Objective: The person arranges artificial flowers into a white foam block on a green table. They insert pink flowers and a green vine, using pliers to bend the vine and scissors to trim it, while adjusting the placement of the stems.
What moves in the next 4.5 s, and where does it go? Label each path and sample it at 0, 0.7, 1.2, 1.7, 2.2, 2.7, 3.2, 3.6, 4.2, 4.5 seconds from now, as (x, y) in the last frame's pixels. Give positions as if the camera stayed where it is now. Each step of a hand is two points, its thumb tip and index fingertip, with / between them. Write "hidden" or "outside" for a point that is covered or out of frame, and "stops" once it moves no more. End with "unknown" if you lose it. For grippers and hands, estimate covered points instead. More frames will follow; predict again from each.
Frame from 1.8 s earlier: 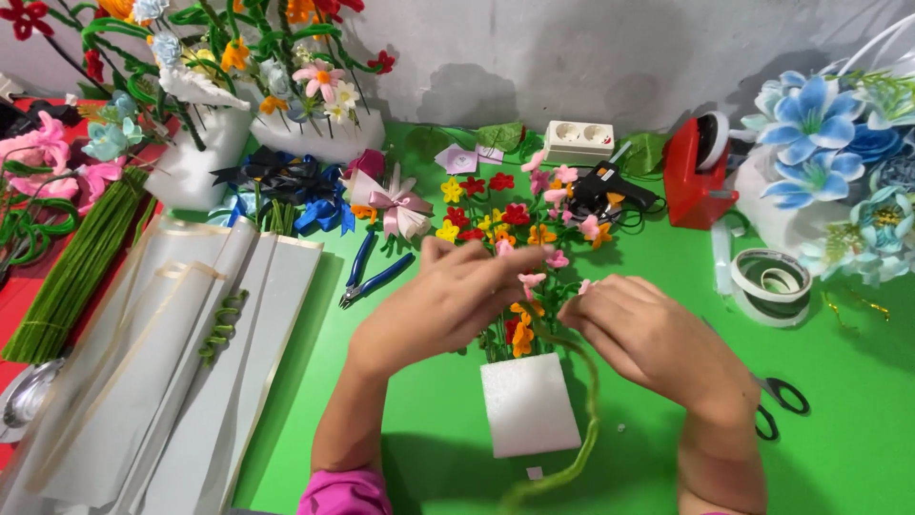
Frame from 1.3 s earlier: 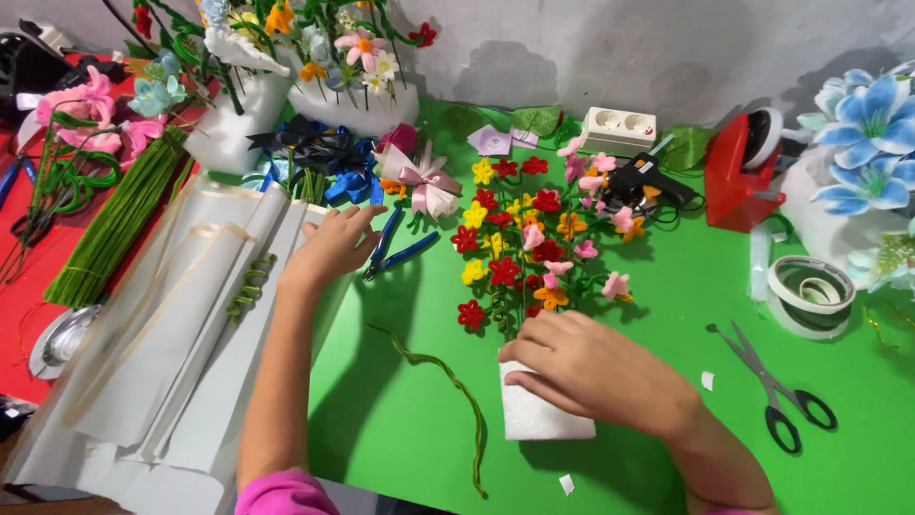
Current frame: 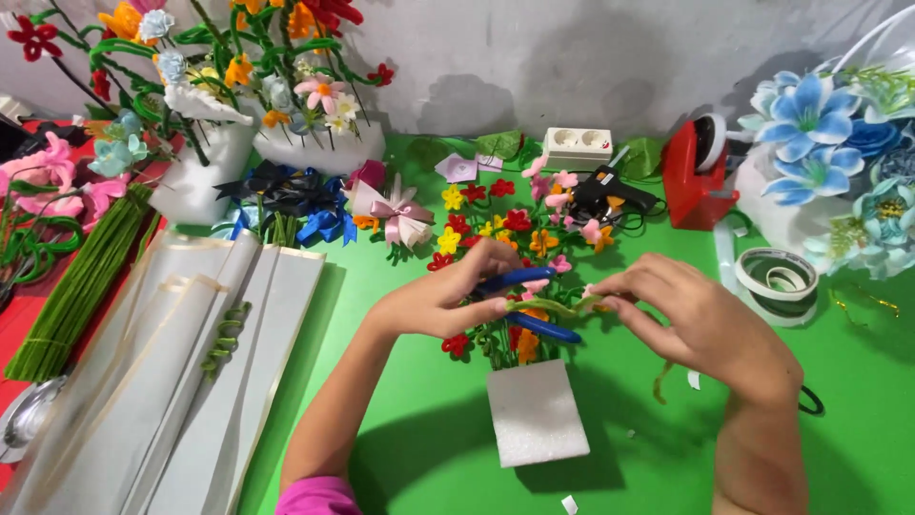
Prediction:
green pipe cleaner vine: (583, 306) (600, 303) (593, 299) (586, 294) (543, 349) (529, 347) (573, 324) (549, 320) (541, 314) (541, 320)
blue-handled pliers: (518, 299) (532, 313) (539, 327) (539, 341) (536, 317) (526, 301) (531, 324) (534, 303) (541, 316) (547, 323)
left hand: (506, 304)/(513, 275) (525, 299)/(533, 299) (527, 312)/(542, 289) (547, 336)/(546, 326) (537, 317)/(551, 304) (498, 292)/(498, 284) (515, 313)/(513, 308) (522, 303)/(515, 299) (533, 318)/(528, 314) (536, 328)/(532, 319)
right hand: (610, 312)/(591, 292) (622, 306)/(599, 289) (608, 290)/(598, 295) (604, 270)/(608, 276) (548, 383)/(554, 363) (564, 377)/(545, 361) (573, 334)/(571, 332) (541, 336)/(545, 330) (552, 317)/(546, 311) (550, 312)/(547, 304)

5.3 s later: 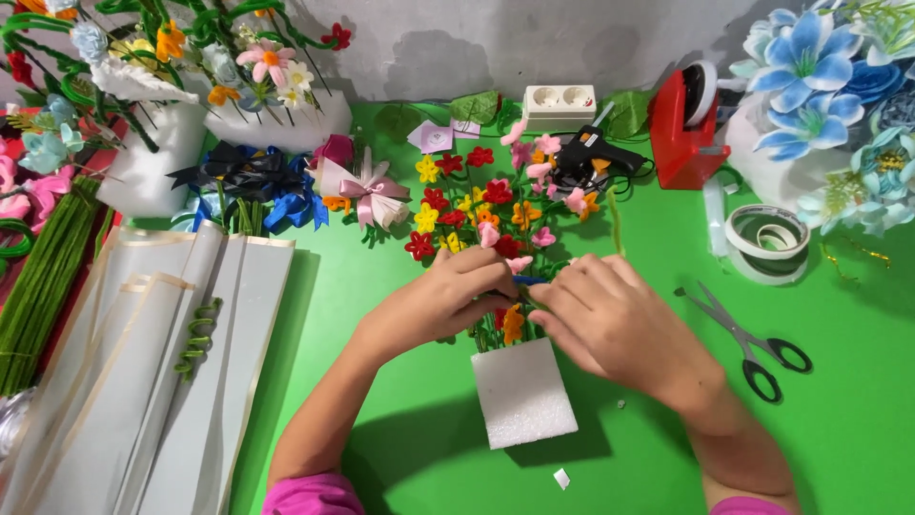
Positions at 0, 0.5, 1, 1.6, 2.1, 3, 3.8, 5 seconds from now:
green pipe cleaner vine: (526, 296) (512, 304) (512, 315) (533, 308) (529, 302) (531, 288) (497, 294) (513, 301)
blue-handled pliers: (515, 285) (507, 288) (512, 313) (530, 326) (527, 315) (531, 310) (501, 286) (503, 298)
left hand: (512, 303)/(506, 297) (499, 290)/(506, 279) (504, 321)/(510, 304) (527, 325)/(534, 320) (518, 313)/(514, 308) (524, 318)/(520, 310) (493, 291)/(501, 281) (513, 310)/(513, 298)
right hand: (534, 315)/(539, 300) (539, 336)/(526, 311) (559, 314)/(537, 312) (531, 291)/(536, 288) (534, 287)/(539, 285) (548, 287)/(549, 284) (547, 314)/(517, 303) (536, 315)/(530, 300)

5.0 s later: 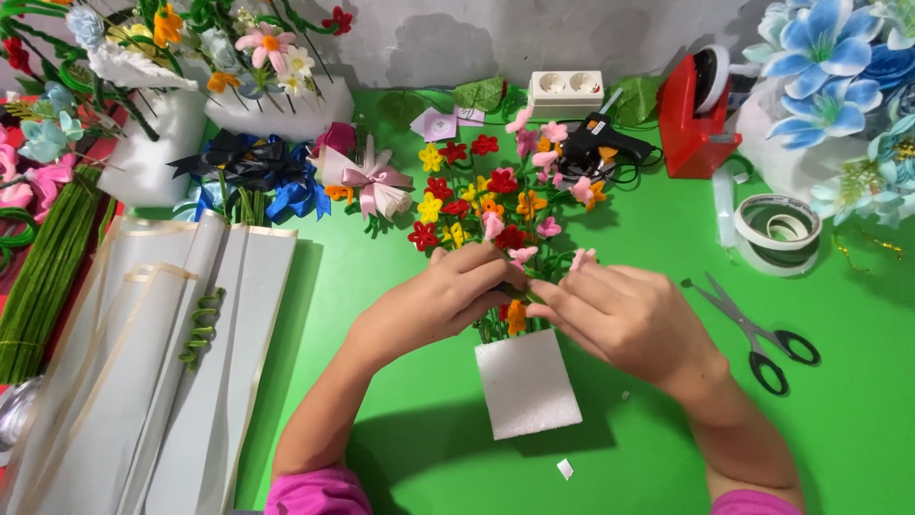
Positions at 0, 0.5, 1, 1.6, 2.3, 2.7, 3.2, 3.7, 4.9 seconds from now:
green pipe cleaner vine: (518, 290) (514, 292) (511, 298) (527, 306) (500, 276) (503, 280) (524, 299) (535, 307) (502, 276)
blue-handled pliers: (508, 288) (520, 286) (514, 297) (534, 314) (509, 260) (505, 263) (524, 301) (528, 317) (495, 273)
left hand: (517, 300)/(517, 287) (509, 295)/(523, 278) (502, 302)/(517, 282) (524, 317)/(522, 304) (483, 268)/(497, 255) (487, 277)/(502, 259) (505, 304)/(522, 291) (527, 316)/(534, 307) (494, 283)/(522, 259)
right hand: (541, 304)/(535, 289) (541, 328)/(521, 302) (558, 320)/(560, 307) (549, 274)/(558, 267) (534, 309)/(517, 287) (539, 308)/(525, 291) (555, 268)/(524, 255) (558, 261)/(534, 257) (561, 308)/(529, 298)

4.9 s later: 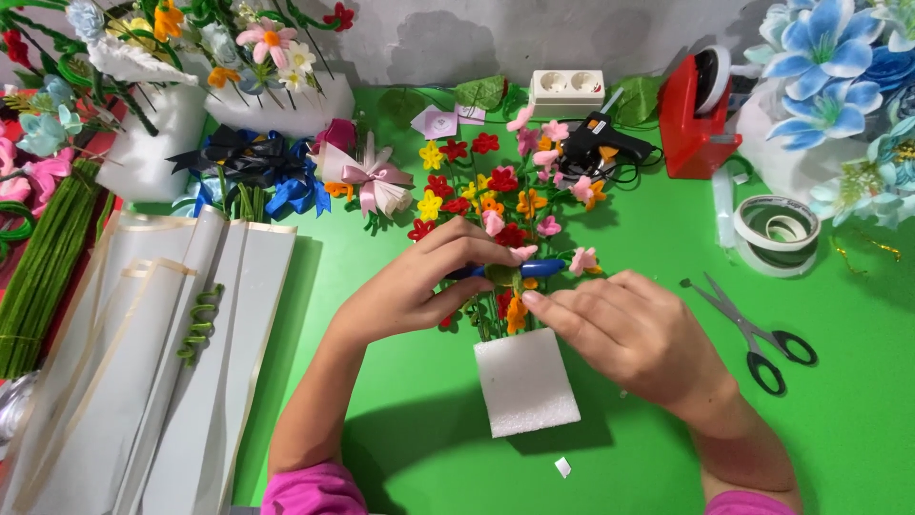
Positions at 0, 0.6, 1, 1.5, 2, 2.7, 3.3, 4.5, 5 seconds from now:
green pipe cleaner vine: (505, 275) (518, 295) (530, 304) (527, 330) (531, 310) (535, 294) (526, 302) (538, 343) (541, 336)
blue-handled pliers: (497, 272) (509, 292) (530, 319) (520, 349) (514, 316) (514, 283) (516, 312) (495, 366) (498, 361)
left hand: (496, 282)/(524, 258) (504, 302)/(530, 285) (523, 306)/(546, 290) (520, 330)/(542, 317) (510, 313)/(521, 302) (508, 299)/(525, 290) (509, 306)/(520, 289) (515, 331)/(544, 329) (519, 327)/(547, 328)
right hand: (563, 308)/(531, 297) (562, 286)/(557, 278) (571, 283)/(564, 280) (571, 292)/(546, 313) (569, 312)/(560, 274) (552, 309)/(544, 277) (553, 312)/(540, 293) (570, 339)/(553, 324) (581, 340)/(556, 319)

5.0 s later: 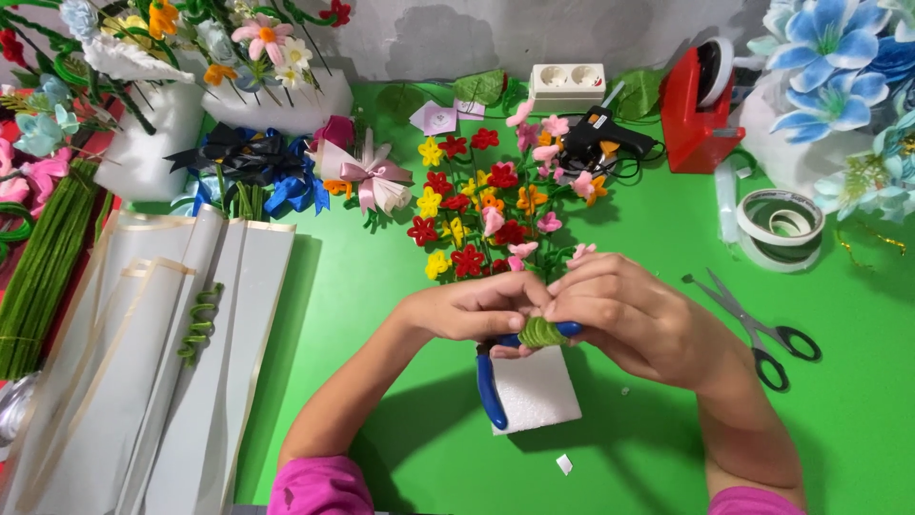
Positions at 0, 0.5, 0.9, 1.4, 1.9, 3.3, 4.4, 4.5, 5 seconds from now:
green pipe cleaner vine: (539, 332) (532, 292) (558, 258) (553, 267) (545, 279) (572, 295) (548, 317) (543, 316) (529, 314)
blue-handled pliers: (495, 358) (484, 291) (371, 225) (337, 224) stops
left hand: (517, 323)/(546, 324) (493, 303)/(520, 252) (373, 214)/(374, 200) (339, 211)/(347, 200) (441, 209)/(448, 193) (566, 272)/(563, 266) (562, 275)/(567, 271) (561, 277)/(567, 272) (558, 276)/(557, 280)
right hand: (579, 336)/(554, 315) (572, 312)/(557, 281) (594, 286)/(581, 243) (584, 290)/(576, 248) (586, 302)/(584, 283) (592, 286)/(589, 265) (594, 295)/(580, 269) (595, 294)/(580, 272) (587, 287)/(571, 283)

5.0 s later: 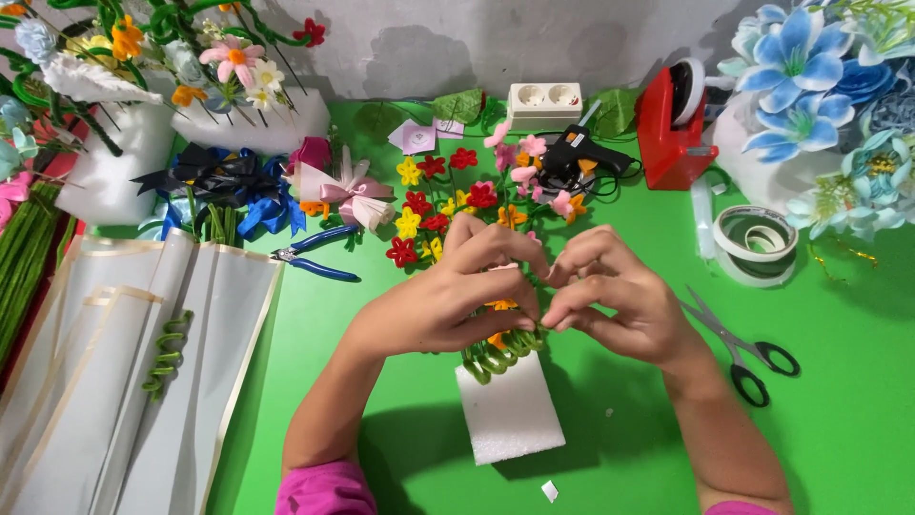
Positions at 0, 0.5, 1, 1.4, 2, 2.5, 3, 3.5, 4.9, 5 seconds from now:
green pipe cleaner vine: (503, 353) (498, 332) (510, 313) (510, 311) (513, 259) (556, 274) (438, 475) (433, 511) (488, 223) (462, 228)
white foam block with red, yellow and pink flowers: (510, 409) (510, 409) (510, 409) (510, 409) (510, 409) (510, 409) (510, 409) (510, 409) (463, 262) (455, 251)
left hand: (531, 316)/(531, 319) (526, 298)/(516, 296) (528, 302)/(533, 303) (521, 292)/(525, 298) (498, 277)/(511, 253) (524, 327)/(526, 264) (415, 333)/(413, 321) (385, 351)/(400, 360) (452, 273)/(417, 212) (446, 262)/(413, 198)
right hand: (562, 323)/(546, 318) (558, 311)/(545, 286) (555, 291)/(551, 289) (545, 294)/(533, 294) (561, 257)/(553, 245) (549, 285)/(555, 262) (455, 491)/(437, 472) outside/(442, 512) (504, 247)/(497, 183) (481, 256)/(464, 187)

